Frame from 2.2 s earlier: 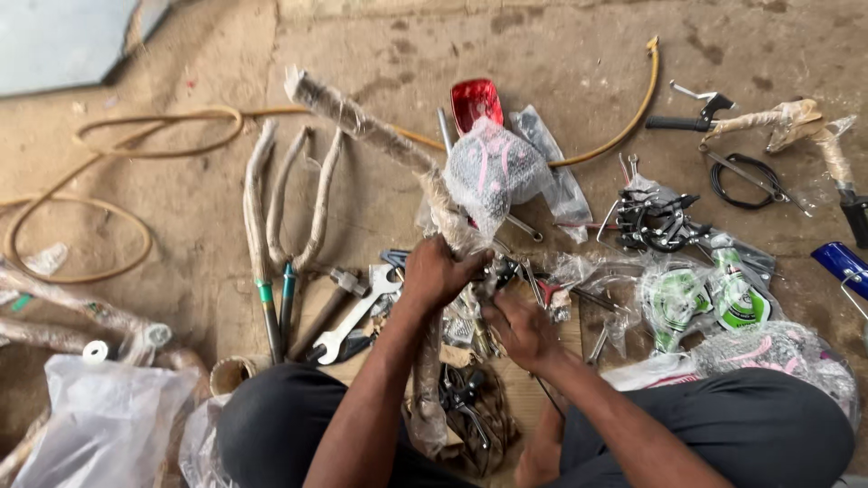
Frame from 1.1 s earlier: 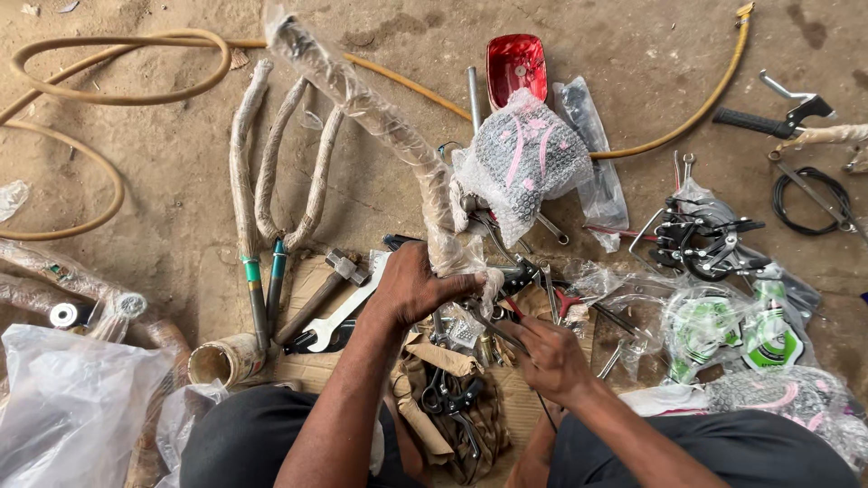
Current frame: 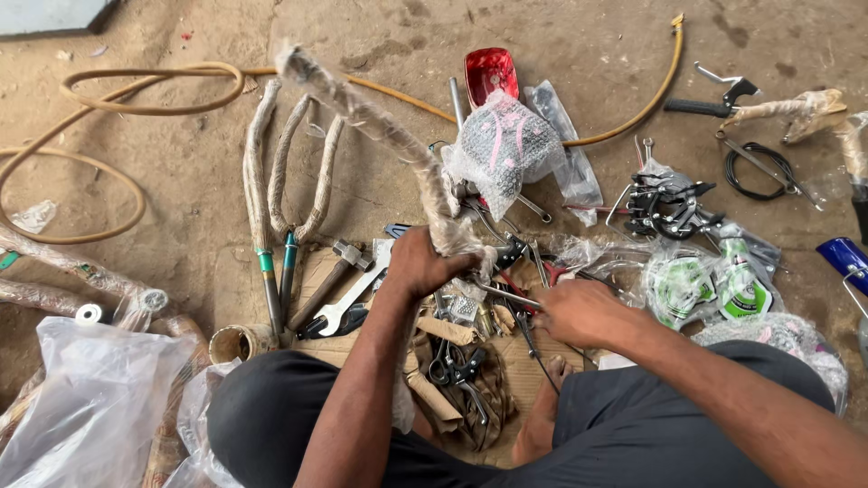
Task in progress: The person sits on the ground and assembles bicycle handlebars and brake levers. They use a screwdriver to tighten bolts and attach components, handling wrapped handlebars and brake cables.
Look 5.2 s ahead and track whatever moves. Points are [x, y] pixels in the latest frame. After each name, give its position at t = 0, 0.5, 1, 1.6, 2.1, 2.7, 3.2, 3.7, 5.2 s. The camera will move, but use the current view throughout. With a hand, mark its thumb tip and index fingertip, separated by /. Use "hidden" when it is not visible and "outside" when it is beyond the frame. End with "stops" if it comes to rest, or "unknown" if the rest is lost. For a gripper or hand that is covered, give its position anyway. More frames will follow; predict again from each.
wrapped bicycle handlebar with stem: [452, 240] [433, 235] [451, 223] [456, 215] [458, 211] [440, 232] [444, 196] [422, 228] [429, 161]
slim steel wrench: [510, 296] [490, 303] [483, 286] [500, 276] [495, 257] [501, 288] [515, 250] [504, 310] [497, 344]
left hand: [476, 261]/[448, 251] [453, 251]/[435, 236] [474, 240]/[451, 243] [489, 236]/[451, 241] [488, 225]/[464, 226] [463, 250]/[450, 240] [481, 209]/[461, 226] [458, 232]/[450, 242] [421, 153]/[430, 150]
right hand: [539, 321]/[541, 295] [511, 319]/[499, 302] [491, 294]/[496, 289] [510, 287]/[524, 285] [507, 268]/[524, 267] [547, 311]/[535, 296] [523, 269]/[529, 250] [538, 328]/[524, 322] [499, 302]/[504, 272]

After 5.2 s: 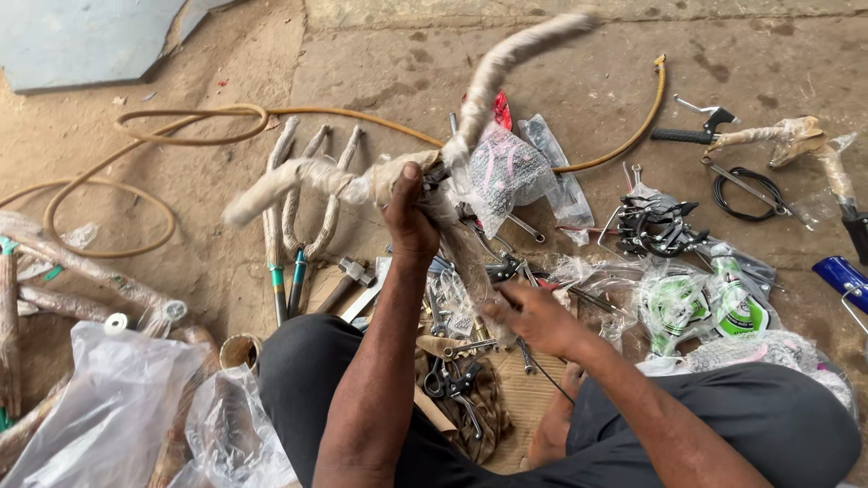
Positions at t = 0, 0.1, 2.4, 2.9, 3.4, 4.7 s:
wrapped bicycle handlebar with stem: [420, 179] [422, 168] [415, 184] [421, 231] [400, 243] [376, 241]
long clear plastic wrapping strip: [468, 264] [477, 259] [523, 230] [578, 198] [602, 250] [685, 212]
brown corrugated paper wrapping: [468, 264] [472, 255] [481, 285] [418, 291] hidden hidden
left hand: [412, 170]/[421, 168] [413, 167]/[414, 162] [382, 176]/[418, 176] [413, 194]/[434, 197] [380, 190]/[394, 203] [342, 182]/[380, 198]
right hand: [485, 308]/[494, 284] [491, 310]/[515, 291] [524, 248]/[517, 243] [641, 175]/[618, 169] [671, 223]/[641, 237] [850, 179]/[792, 186]

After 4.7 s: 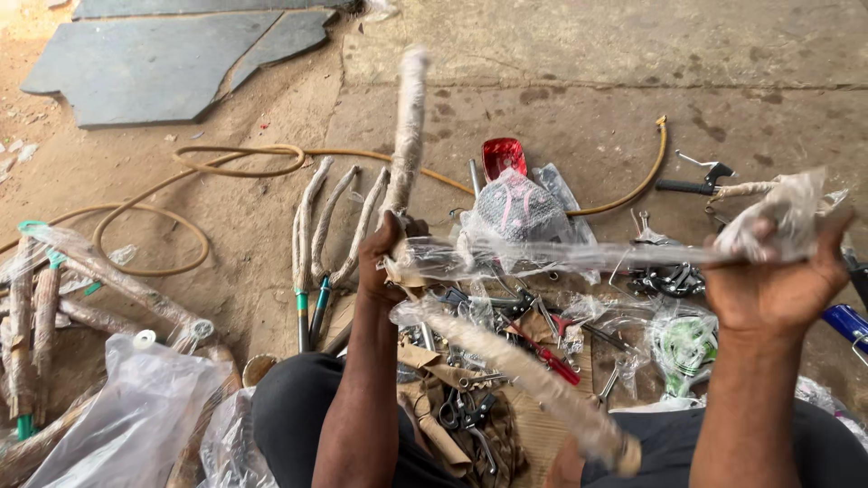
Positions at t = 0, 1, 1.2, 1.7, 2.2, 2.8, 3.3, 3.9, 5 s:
wrapped bicycle handlebar with stem: [407, 264] [385, 234] [415, 240] [425, 242] [394, 241] [416, 242] [409, 241] [387, 215] [434, 221]
long clear plastic wrapping strip: [692, 247] [549, 282] [492, 283] [477, 321] [558, 299] [455, 270] [552, 407] [588, 393] [533, 462]
brown corrugated paper wrapping: hidden [414, 319] [428, 339] [443, 324] [425, 320] [437, 323] [451, 339] [442, 295] [469, 282]
left hand: [381, 209]/[413, 225] [317, 224]/[349, 208] [353, 217]/[388, 222] [381, 216]/[415, 216] [329, 218]/[360, 221] [353, 218]/[381, 216] [351, 232]/[375, 223] [309, 213]/[340, 191] [444, 243]/[429, 229]
right hand: [838, 219]/[787, 224] [618, 272]/[611, 282] [513, 288]/[501, 284] [483, 290]/[499, 309] [611, 284]/[615, 298] [465, 290]/[465, 298] [572, 398]/[575, 403] [548, 338]/[552, 307] [488, 310]/[484, 272]

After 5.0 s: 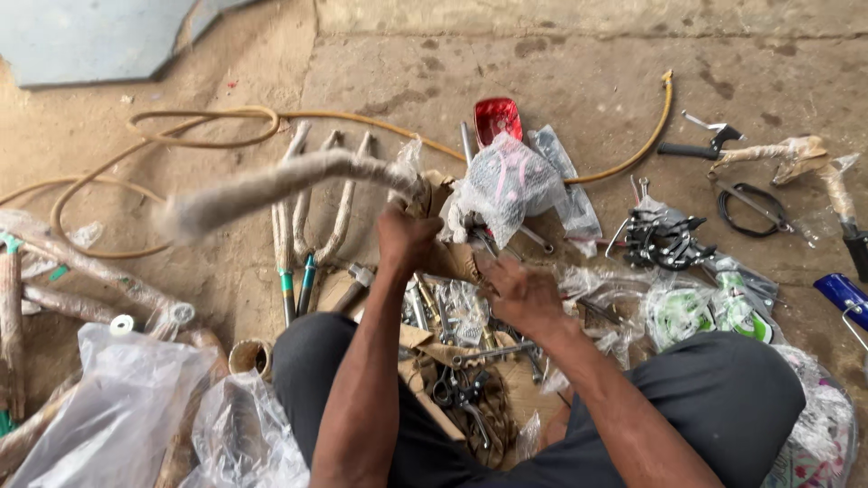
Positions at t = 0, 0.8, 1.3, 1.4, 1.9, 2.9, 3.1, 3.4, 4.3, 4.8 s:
wrapped bicycle handlebar with stem: [423, 197] [394, 190] [434, 194] [434, 196] [419, 193] [406, 199] [416, 194] [383, 192] [374, 180] [402, 197]
brown corrugated paper wrapping: [461, 262] [480, 264] [467, 299] [465, 301] [468, 292] [476, 286] [482, 263] [472, 238] [545, 245] [455, 416]
left hand: [435, 220]/[418, 205] [424, 193]/[418, 202] [456, 220]/[441, 211] [457, 221]/[439, 212] [453, 210]/[443, 209] [443, 207]/[439, 205] [444, 208]/[435, 198] [408, 191]/[401, 188] [398, 192]/[404, 183] [408, 214]/[425, 188]
right hand: [482, 290]/[477, 250] [536, 283]/[532, 277] [507, 326]/[483, 318] [507, 333]/[484, 322] [520, 317]/[501, 304] [492, 292]/[488, 282] [519, 273]/[523, 278] [516, 283]/[511, 292] [559, 250]/[561, 249] [477, 264]/[458, 245]

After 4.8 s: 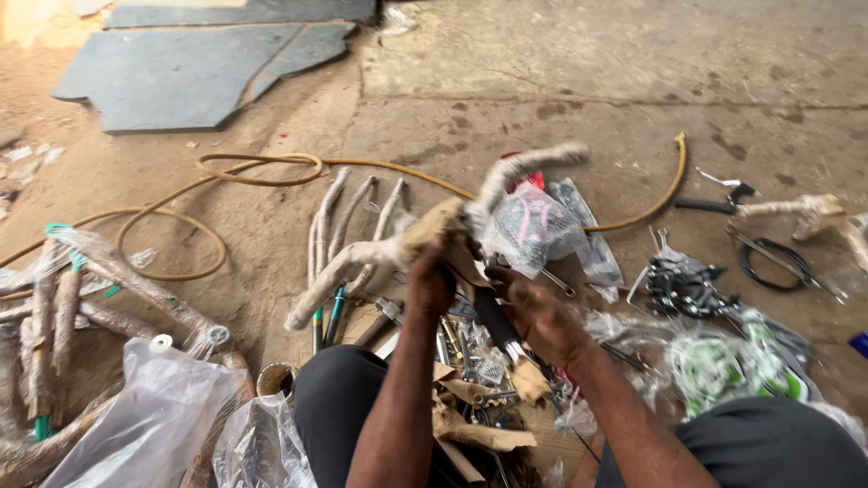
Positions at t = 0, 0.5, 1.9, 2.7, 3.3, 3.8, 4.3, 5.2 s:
wrapped bicycle handlebar with stem: [437, 230] [469, 233] [390, 248] [440, 239] [463, 236] [510, 288] [459, 276] [452, 325]
small clear plastic film: hidden hidden hidden hidden hidden hidden [571, 285] [531, 314]
left hand: [441, 245]/[457, 224] [450, 224]/[479, 254] [428, 238]/[423, 243] [458, 251]/[458, 253] [490, 247]/[481, 235] [527, 301]/[521, 282] [470, 283]/[458, 259] [507, 317]/[503, 313]
right hand: [504, 294]/[485, 278] [484, 289]/[476, 287] [442, 308]/[450, 265] [458, 326]/[467, 284] [470, 345]/[477, 321] [534, 307]/[526, 263] [572, 303]/[590, 284] [552, 332]/[547, 296]

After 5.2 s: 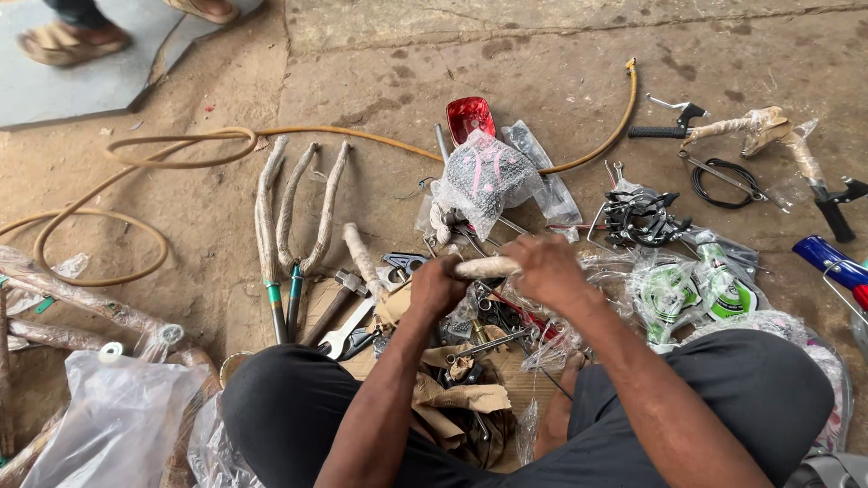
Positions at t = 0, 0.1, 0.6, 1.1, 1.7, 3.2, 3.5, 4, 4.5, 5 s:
wrapped bicycle handlebar with stem: [414, 289] [409, 287] [411, 275] [409, 277] [421, 291] [441, 297] [431, 299] stops
small clear plastic film: [491, 267] [503, 253] [526, 223] [534, 264] [528, 289] [555, 245] [537, 331] stops
left hand: [468, 273]/[464, 269] [463, 266]/[455, 265] [464, 255]/[453, 246] [463, 255]/[457, 243] [480, 277]/[477, 263] [483, 293]/[483, 284] [480, 289]/[479, 281] [492, 281]/[485, 279] [493, 288]/[479, 285] [487, 284]/[478, 279]
right hand: [513, 281]/[505, 246] [527, 270]/[529, 239] [530, 252]/[521, 218] [529, 248]/[527, 246] [509, 307]/[507, 308] [572, 219]/[570, 237] [511, 316]/[513, 306] [538, 303]/[538, 264] [533, 298]/[530, 281] [560, 284]/[553, 266]

